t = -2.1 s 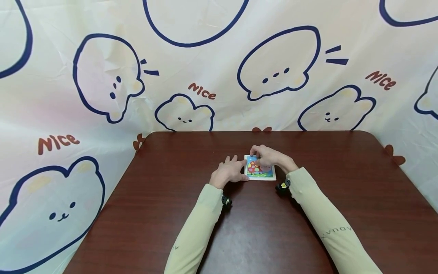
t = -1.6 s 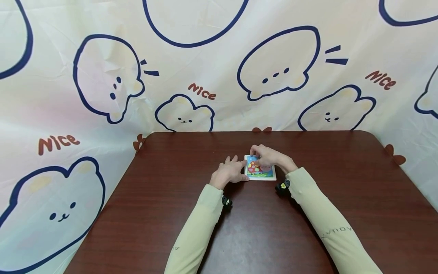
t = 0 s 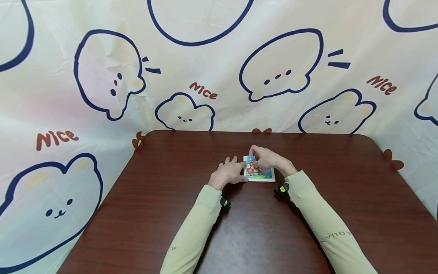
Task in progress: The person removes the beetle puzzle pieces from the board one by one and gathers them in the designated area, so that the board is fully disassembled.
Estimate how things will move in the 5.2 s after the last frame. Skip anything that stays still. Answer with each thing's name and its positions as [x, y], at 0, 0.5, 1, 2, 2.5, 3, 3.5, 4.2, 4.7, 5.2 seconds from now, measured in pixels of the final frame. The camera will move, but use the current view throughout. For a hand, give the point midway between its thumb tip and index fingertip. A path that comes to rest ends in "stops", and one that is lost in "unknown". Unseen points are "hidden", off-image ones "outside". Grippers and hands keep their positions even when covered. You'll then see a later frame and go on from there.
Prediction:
blue corner puzzle piece with red and yellow patch: [250, 161] [250, 161] [250, 161] [250, 161] [250, 160] [254, 156] [270, 157] [280, 159] [286, 162] [287, 163]
right hand: [247, 161] [247, 164] [248, 164] [246, 164] [249, 163] [252, 158] [268, 157] [276, 158] [284, 162] [283, 162]

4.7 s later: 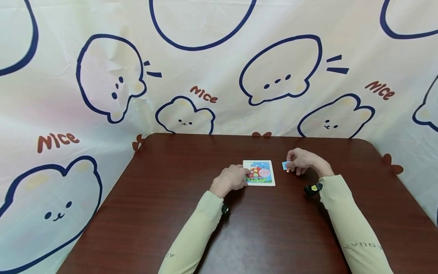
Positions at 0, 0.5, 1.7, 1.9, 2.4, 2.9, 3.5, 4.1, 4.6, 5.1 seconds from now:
right hand: [283, 166] [283, 165] [258, 163] [253, 165] [254, 167] stops

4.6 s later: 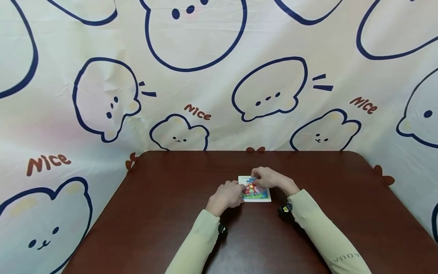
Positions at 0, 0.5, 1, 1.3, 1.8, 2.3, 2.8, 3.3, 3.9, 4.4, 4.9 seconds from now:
blue sky edge puzzle piece: [251, 180] [251, 180] [252, 179] [253, 179] [263, 177] [278, 177] [288, 177] [293, 179] [294, 179] [295, 181] hidden
right hand: [248, 182] [249, 182] [249, 183] [250, 181] [260, 177] [275, 175] [285, 175] [290, 177] [290, 179] [288, 176] [275, 176]

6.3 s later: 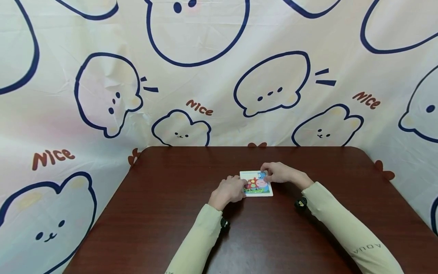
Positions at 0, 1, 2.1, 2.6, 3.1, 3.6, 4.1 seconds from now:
blue sky corner puzzle piece: [262, 175] [262, 175] [264, 176] [263, 174] [270, 173] [282, 174] [296, 173]
right hand: [258, 177] [258, 176] [260, 177] [258, 174] [266, 172] [278, 172] [291, 171]

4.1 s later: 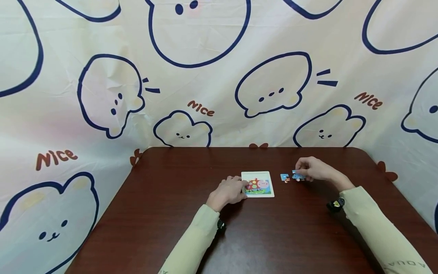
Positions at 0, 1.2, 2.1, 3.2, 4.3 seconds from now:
blue sky corner puzzle piece: [297, 174] [312, 177] stops
right hand: [293, 172] [307, 174] [297, 172] [260, 177] [245, 184]

